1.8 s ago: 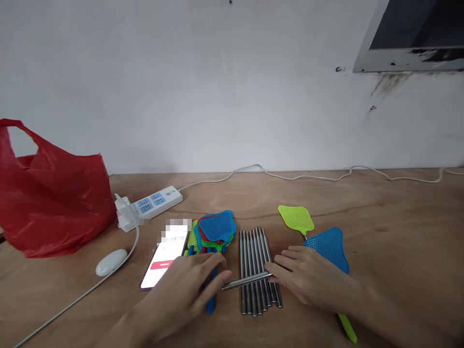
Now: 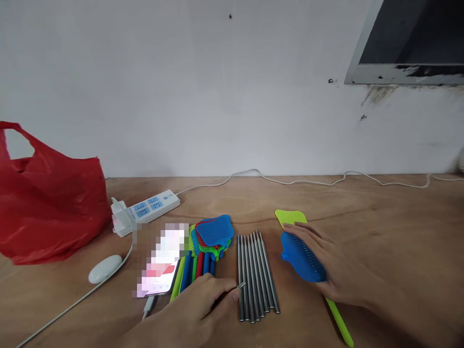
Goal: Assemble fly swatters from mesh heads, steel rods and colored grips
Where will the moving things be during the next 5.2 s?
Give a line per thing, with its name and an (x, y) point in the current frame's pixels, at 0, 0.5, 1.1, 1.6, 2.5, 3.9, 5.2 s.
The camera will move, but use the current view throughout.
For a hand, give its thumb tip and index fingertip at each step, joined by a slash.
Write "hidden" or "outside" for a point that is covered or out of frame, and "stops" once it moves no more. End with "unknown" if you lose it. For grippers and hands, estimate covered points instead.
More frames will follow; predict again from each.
blue mesh swatter head: (302, 257) (283, 245) (280, 248) (275, 249) (272, 249) (257, 270) (221, 234)
steel rod: (238, 287) (228, 289) (233, 282) stops
blue mesh swatter head: (215, 231) (215, 231) (217, 224) (218, 221) (228, 231) (238, 229) (238, 229)
left hand: (238, 291)/(228, 315) (242, 247)/(239, 246) (237, 267)/(225, 278) (235, 264)/(232, 268) (228, 257)/(233, 245) (233, 281)/(252, 281) (214, 239)/(215, 236)
right hand: (308, 268)/(288, 231) (290, 250)/(275, 243) (289, 252)/(273, 245) (289, 252)/(270, 244) (290, 251)/(275, 245) (283, 268)/(266, 258) (286, 252)/(279, 259)

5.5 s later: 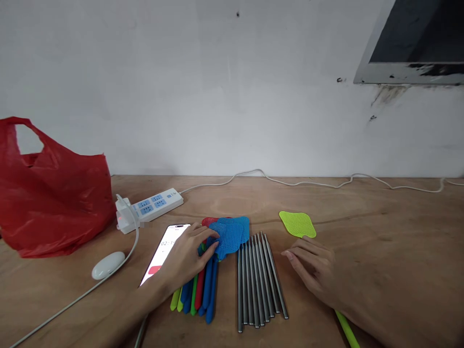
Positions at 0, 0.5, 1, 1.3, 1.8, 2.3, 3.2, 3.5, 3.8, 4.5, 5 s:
lime green mesh swatter head: (298, 224) (298, 224) (286, 225) (276, 220) (271, 217) (284, 214) (313, 232) (312, 229) (313, 228) (320, 239) (306, 235)
steel rod: hidden hidden (309, 260) (307, 273) (307, 273) (303, 274) (270, 265) (267, 262) (267, 262) (270, 268) (261, 258)
lime green grip: (346, 328) (346, 328) (341, 318) (333, 317) (338, 318) (315, 319) (241, 290) (237, 284) (237, 284) (240, 288) (231, 276)
left hand: (218, 240)/(220, 241) (218, 239)/(222, 240) (222, 254)/(226, 260) (228, 274)/(222, 285) (227, 270)/(220, 282) (227, 271)/(222, 286) (242, 302)/(230, 307) (234, 285)/(229, 295) (236, 284)/(230, 291) (246, 293)/(238, 302) (235, 279)/(229, 286)
right hand: (291, 253)/(287, 266) (293, 246)/(296, 254) (306, 252)/(302, 250) (292, 248)/(297, 249) (288, 248)/(286, 248) (292, 243)/(288, 248) (288, 251)/(277, 250) (287, 250)/(281, 252) (287, 252)/(283, 250) (289, 253)/(283, 254) (324, 223)/(330, 203)

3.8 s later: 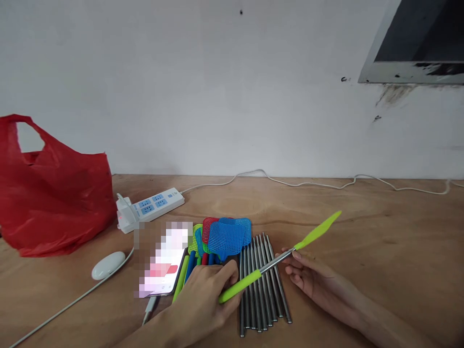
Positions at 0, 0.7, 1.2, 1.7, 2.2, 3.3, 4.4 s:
lime green mesh swatter head: (319, 229) (326, 241) (311, 236) (311, 241) (326, 254) (356, 284) (339, 268)
steel rod: (270, 264) (273, 270) (264, 259) (266, 272) (267, 282) (269, 287) (274, 288)
lime green grip: (240, 286) (243, 291) (233, 278) (237, 282) hidden (220, 293) (256, 295)
left hand: (238, 286)/(232, 293) (248, 295)/(240, 305) (237, 281)/(231, 287) (241, 288)/(230, 295) (252, 288)/(242, 297) (231, 297)/(220, 308) (259, 300)/(244, 314)
right hand: (291, 254)/(286, 252) (293, 255)/(286, 255) (328, 225)/(335, 204) (285, 263)/(286, 267) (287, 274)/(293, 281) (321, 282)/(324, 289) (269, 284)/(283, 288)

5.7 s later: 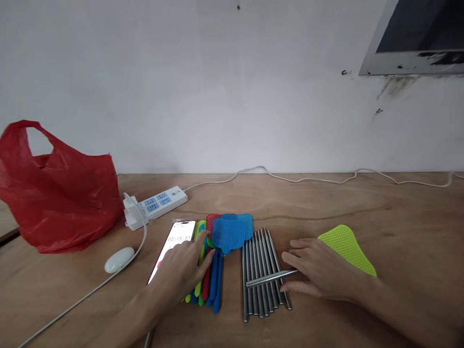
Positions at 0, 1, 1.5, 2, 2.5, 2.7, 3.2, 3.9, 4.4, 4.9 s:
lime green mesh swatter head: (347, 252) (246, 221) (235, 227) (242, 233) (239, 233) (242, 227) (243, 234) (209, 207) (245, 241) (236, 229)
steel rod: (279, 275) (320, 289) (296, 280) (281, 261) (288, 264) (315, 290) (308, 286) (291, 274) (311, 275) (308, 265)
lime green grip: (199, 266) (201, 275) (202, 284) stops
left hand: (209, 249)/(206, 237) (221, 242)/(223, 227) (228, 229)/(230, 228) (240, 236)/(237, 235) (235, 228)/(232, 218) (232, 222)/(229, 210) (241, 231)/(235, 222) (207, 209)/(203, 205) (236, 226)/(234, 217) (227, 220)/(217, 198)
right hand: (280, 284)/(294, 274) (305, 274)/(287, 272) (303, 282)/(275, 276) (271, 257)/(275, 273) (268, 252)/(279, 273) (270, 247)/(281, 277) (264, 257)/(275, 283) (277, 259)/(294, 289) (277, 231)/(262, 250) (279, 223)/(268, 241)

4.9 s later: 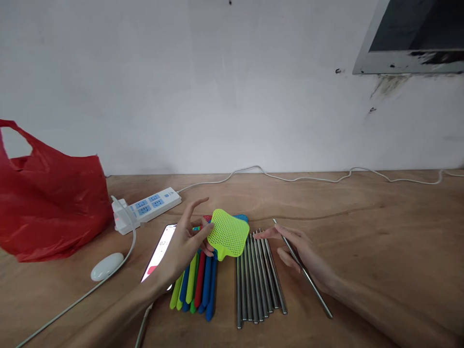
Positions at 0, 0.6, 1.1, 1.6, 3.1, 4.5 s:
steel rod: (239, 283) (239, 283) (239, 283) (239, 283) (240, 286) (236, 310)
lime green mesh swatter head: (228, 233) (223, 232) (236, 221) stops
steel rod: (302, 268) (309, 270) (311, 268) (308, 278) (285, 268) (285, 269)
left hand: (220, 222)/(210, 200) (212, 231)/(218, 224) (214, 237)/(224, 235) (233, 253)/(241, 247) (237, 282)/(250, 283) (225, 317)/(235, 312)
right hand: (272, 225)/(262, 243) (281, 226)/(277, 246) (283, 224)/(281, 244) (284, 225)/(285, 249) (274, 247)/(271, 246) (275, 248)/(272, 250)

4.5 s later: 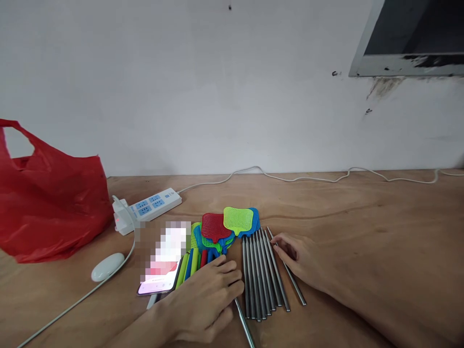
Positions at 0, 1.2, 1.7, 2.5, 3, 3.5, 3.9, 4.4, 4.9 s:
steel rod: (239, 307) (286, 247) (285, 242) (285, 241) (286, 236) (288, 236) (293, 241) (282, 240) (279, 251)
blue grip: (214, 292) (214, 292) (214, 292) (218, 293) (221, 290) (229, 272) (232, 267) (235, 274) (234, 275)
left hand: (227, 316)/(238, 310) (222, 244)/(215, 248) (223, 252)/(216, 251) (225, 255)/(219, 254) (237, 273)/(223, 269) (229, 252)/(230, 249) (242, 268)/(243, 259) (240, 271)/(249, 275) (241, 275)/(247, 278)
right hand: (276, 247)/(273, 249) (281, 245)/(288, 255) (283, 239)/(286, 249) (283, 239)/(285, 248) (282, 235)/(285, 242) (284, 235)/(286, 243) (296, 222)/(288, 235) (291, 230)/(288, 232) (281, 250)/(280, 248)

